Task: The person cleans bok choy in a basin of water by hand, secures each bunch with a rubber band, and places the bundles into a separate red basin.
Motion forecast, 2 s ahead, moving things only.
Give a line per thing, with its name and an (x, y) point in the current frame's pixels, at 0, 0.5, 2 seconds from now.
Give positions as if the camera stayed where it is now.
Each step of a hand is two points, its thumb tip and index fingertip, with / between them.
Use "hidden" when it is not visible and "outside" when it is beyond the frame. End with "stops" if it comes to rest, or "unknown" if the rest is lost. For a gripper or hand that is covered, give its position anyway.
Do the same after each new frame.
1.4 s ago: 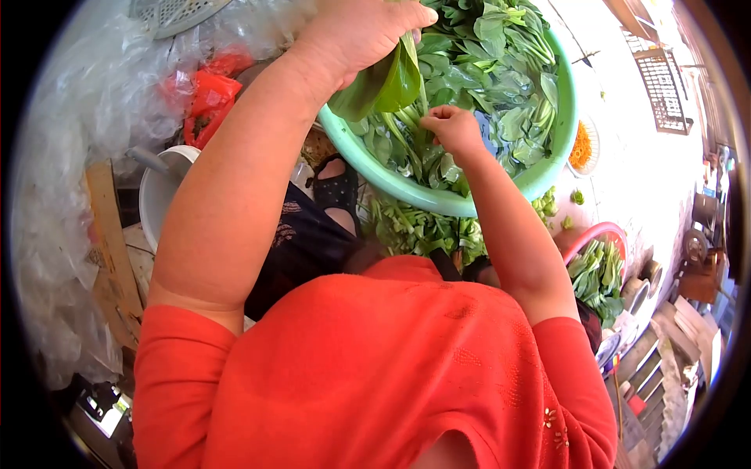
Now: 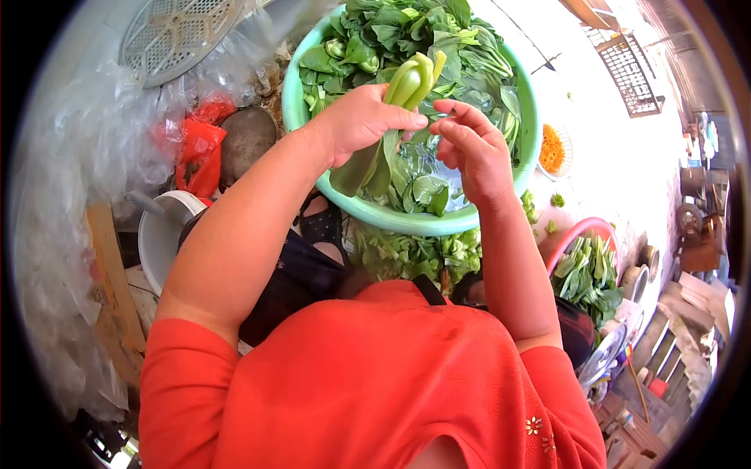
bunch of bok choy: (385, 123) (390, 149) (262, 72)
left hand: (426, 117)/(419, 112) (416, 166)/(414, 148) outside/(253, 0)
right hand: (445, 124)/(440, 107) (473, 111)/(470, 113) (334, 121)/(344, 110)

